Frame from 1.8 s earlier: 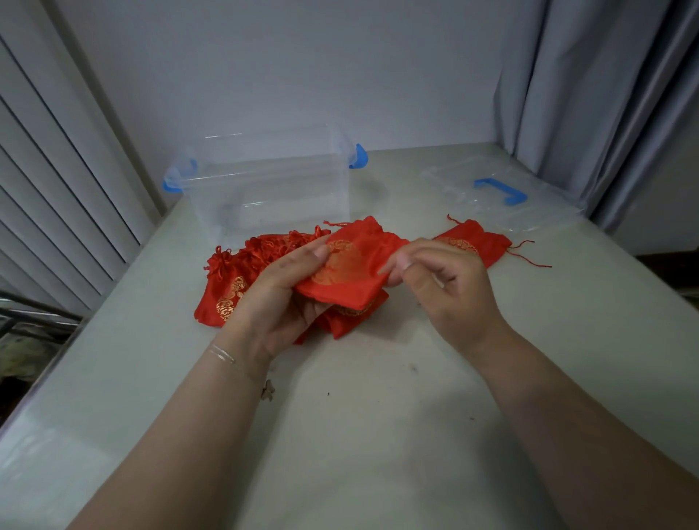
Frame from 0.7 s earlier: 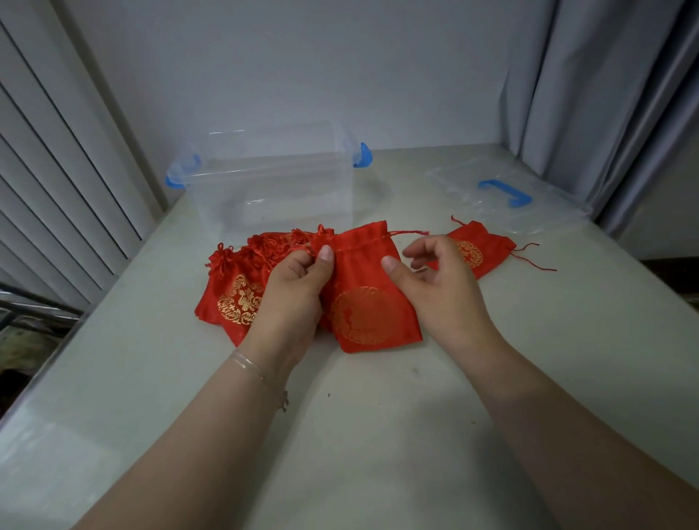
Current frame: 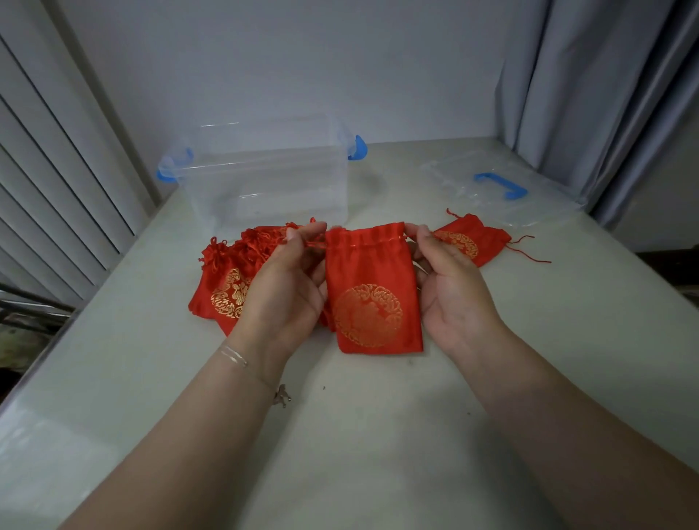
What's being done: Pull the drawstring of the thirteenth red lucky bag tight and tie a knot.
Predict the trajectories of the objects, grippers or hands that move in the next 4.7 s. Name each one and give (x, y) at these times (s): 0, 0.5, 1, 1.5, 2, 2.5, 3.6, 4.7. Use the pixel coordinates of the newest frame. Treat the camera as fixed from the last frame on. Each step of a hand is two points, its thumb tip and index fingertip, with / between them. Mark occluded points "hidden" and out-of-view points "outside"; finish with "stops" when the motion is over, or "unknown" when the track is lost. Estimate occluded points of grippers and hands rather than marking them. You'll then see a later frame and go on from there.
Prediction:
red drawstring lucky bag: (374, 293) (415, 284) (370, 291) (367, 346) (380, 368) (395, 357) (381, 332) (362, 344)
left hand: (299, 227)/(330, 226) (302, 231)/(320, 262) (291, 210)/(329, 205) (328, 238)/(357, 252) (387, 303)/(381, 293) (372, 279)/(374, 291) (355, 276)/(353, 265) (371, 275)/(374, 265)
right hand: (416, 228)/(398, 226) (498, 207)/(473, 206) (449, 212)/(443, 231) (425, 247)/(412, 263) (390, 241)/(371, 262) (380, 281)/(357, 275) (397, 295)/(417, 310) (383, 281)/(380, 280)

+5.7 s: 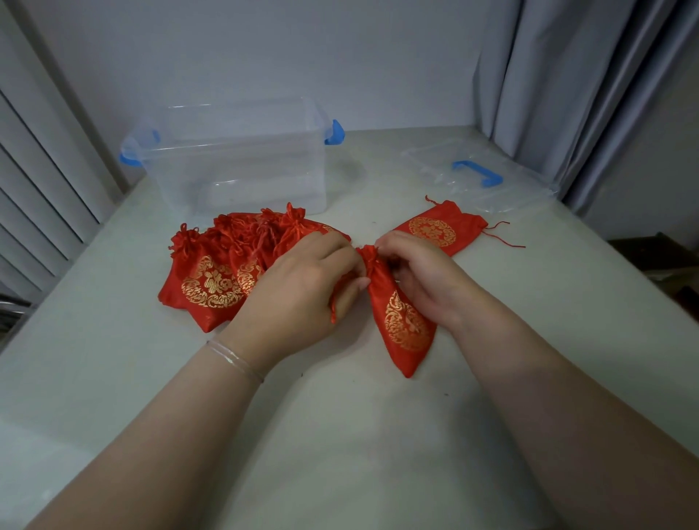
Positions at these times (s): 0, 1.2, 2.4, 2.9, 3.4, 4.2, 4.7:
red drawstring lucky bag: (400, 317) (342, 338) (364, 341) (312, 332) (320, 327) (344, 293) (329, 315)
left hand: (363, 275)/(356, 275) (346, 273)/(343, 270) (343, 277)/(336, 274) (340, 274)/(341, 261) (338, 269)/(349, 262) (344, 269)/(358, 251) (333, 261)/(350, 242)
right hand: (371, 250)/(372, 253) (345, 257)/(343, 258) (348, 280)/(352, 286) (350, 275)/(352, 280) (350, 258)/(350, 268) (353, 273)/(356, 271) (367, 252)/(369, 247)

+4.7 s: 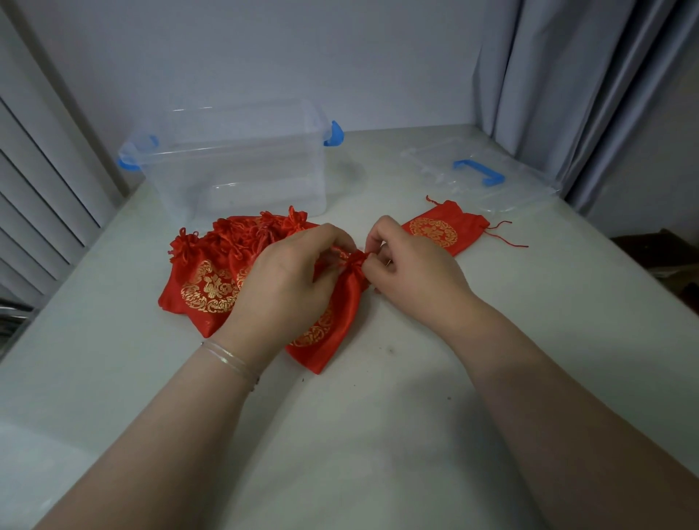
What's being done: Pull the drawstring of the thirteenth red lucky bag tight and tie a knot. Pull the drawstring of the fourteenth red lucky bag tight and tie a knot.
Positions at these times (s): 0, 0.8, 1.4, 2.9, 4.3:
red drawstring lucky bag: (330, 319) (328, 293) (360, 243) stops
red drawstring lucky bag: (444, 228) (437, 229) (385, 196) (368, 289) (332, 346)
left hand: (334, 265)/(351, 246) (315, 260)/(307, 253) (322, 221)/(329, 247) (298, 234)/(327, 243) (341, 267)/(339, 267)
right hand: (368, 255)/(370, 249) (421, 255)/(441, 234) (414, 211)/(411, 211) (420, 210)/(391, 219) (370, 224)/(376, 247)

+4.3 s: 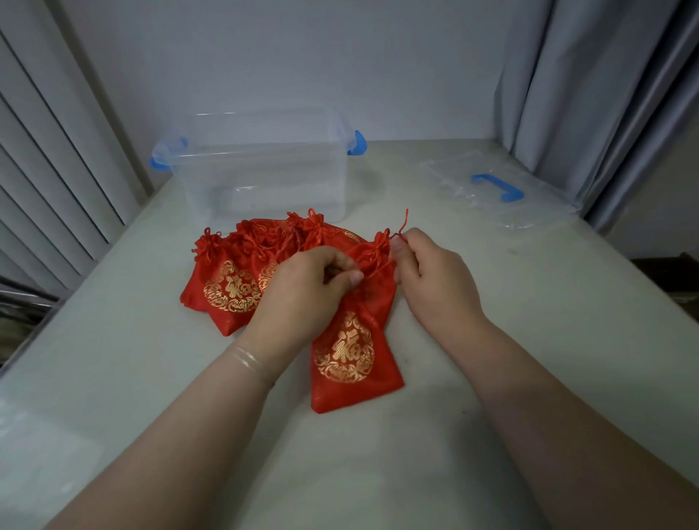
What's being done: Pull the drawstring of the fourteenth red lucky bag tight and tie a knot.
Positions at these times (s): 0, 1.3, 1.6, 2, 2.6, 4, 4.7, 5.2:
red drawstring lucky bag: (352, 352) (379, 322) (390, 323) (365, 335) (347, 331) (332, 353) (340, 351) (338, 356)
left hand: (362, 274)/(360, 275) (354, 256)/(360, 253) (351, 271)/(354, 261) (358, 276)/(364, 269) (357, 264)/(365, 267) (362, 268)/(343, 273) (361, 276)/(364, 284) (370, 292)/(371, 288)
right hand: (393, 234)/(397, 257) (384, 250)/(384, 257) (378, 277)/(388, 289) (372, 274)/(361, 276) (379, 274)/(378, 272) (365, 277)/(366, 275) (364, 271)/(359, 268) (367, 270)/(350, 265)

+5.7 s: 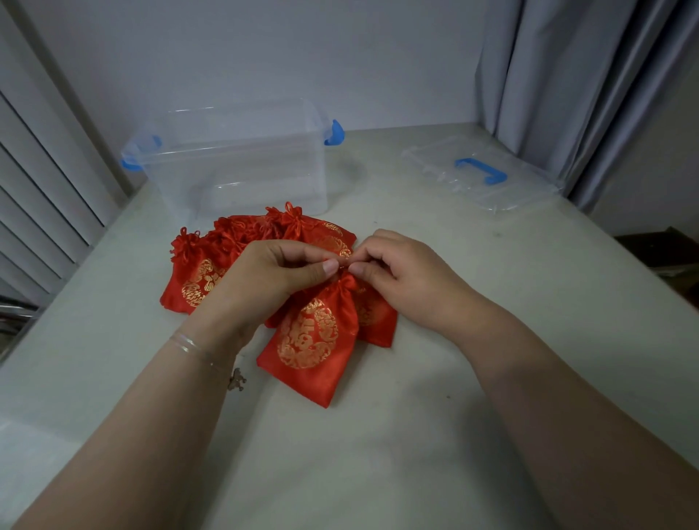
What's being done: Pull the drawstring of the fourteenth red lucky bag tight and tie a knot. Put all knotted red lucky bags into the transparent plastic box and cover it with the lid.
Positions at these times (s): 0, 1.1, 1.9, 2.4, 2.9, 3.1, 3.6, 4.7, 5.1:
red drawstring lucky bag: (312, 339) (358, 335) (345, 332) (334, 329) (328, 308) (335, 313) (362, 290) hidden hidden
bunch of red lucky bags: hidden hidden hidden hidden hidden hidden (343, 276) (357, 244) (370, 21)
clear plastic box with blue latches: (236, 161) (236, 161) (236, 161) (236, 161) (236, 161) (236, 161) (236, 161) (240, 153) (331, 176)
left hand: (337, 264)/(345, 259) (336, 278)/(342, 259) (347, 263)/(349, 259) (337, 257)/(346, 259) (329, 251)/(325, 254) (333, 251)/(324, 254) (269, 217)/(270, 218) (210, 148)/(212, 151) (293, 163)/(298, 163)
right hand: (349, 265)/(347, 269) (345, 263)/(351, 269) (356, 250)/(356, 257) (364, 265)/(356, 262) (364, 256)/(365, 253) (361, 248)/(365, 249) (345, 268)/(350, 257) (336, 242)/(332, 224) (356, 21)/(366, 4)

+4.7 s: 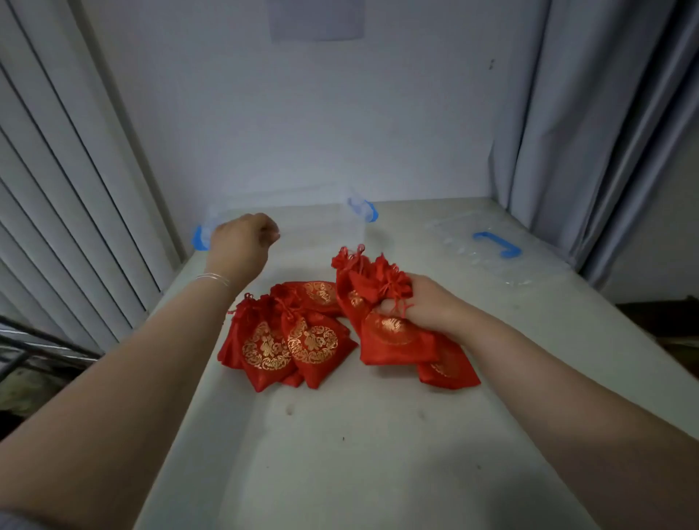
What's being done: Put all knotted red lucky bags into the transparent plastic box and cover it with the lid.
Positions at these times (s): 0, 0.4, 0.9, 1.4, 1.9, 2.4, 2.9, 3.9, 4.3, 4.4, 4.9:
bunch of red lucky bags: (393, 317) (415, 163) (376, 255) (380, 288) (380, 288) (380, 288) (380, 288) hidden hidden hidden hidden
bunch of red lucky bags: (315, 328) (315, 328) (315, 328) (315, 328) (326, 355) (408, 187) (405, 224) hidden hidden hidden hidden
bunch of red lucky bags: (262, 344) (262, 344) (262, 344) (262, 344) (271, 359) (309, 353) (337, 246) (358, 251) stops
clear plastic box with blue latches: (293, 232) (370, 255) (374, 258) (370, 259) (374, 264) (374, 264) (374, 264) (367, 264) stops
clear plastic lid with blue handle: (497, 246) (497, 246) (497, 246) (497, 246) (497, 246) (497, 246) (497, 246) (497, 246) (497, 246) (505, 246) (511, 249)
left hand: (271, 230)/(271, 230) (340, 246)/(343, 245) (349, 248)/(350, 249) (323, 240)/(323, 237) (294, 341)/(282, 293) (304, 344)/(314, 317) (330, 244)/(328, 209) (351, 252)/(340, 259) (345, 258)/(337, 263) stops
right hand: (373, 313)/(370, 296) (400, 155)/(408, 141) (353, 230)/(369, 187) (347, 239)/(362, 245) (298, 373)/(305, 308) (388, 180)/(390, 137) (385, 226)/(403, 211) (491, 250)/(500, 233) (486, 289)/(497, 276) (490, 286)/(501, 267) (502, 268)/(517, 265)

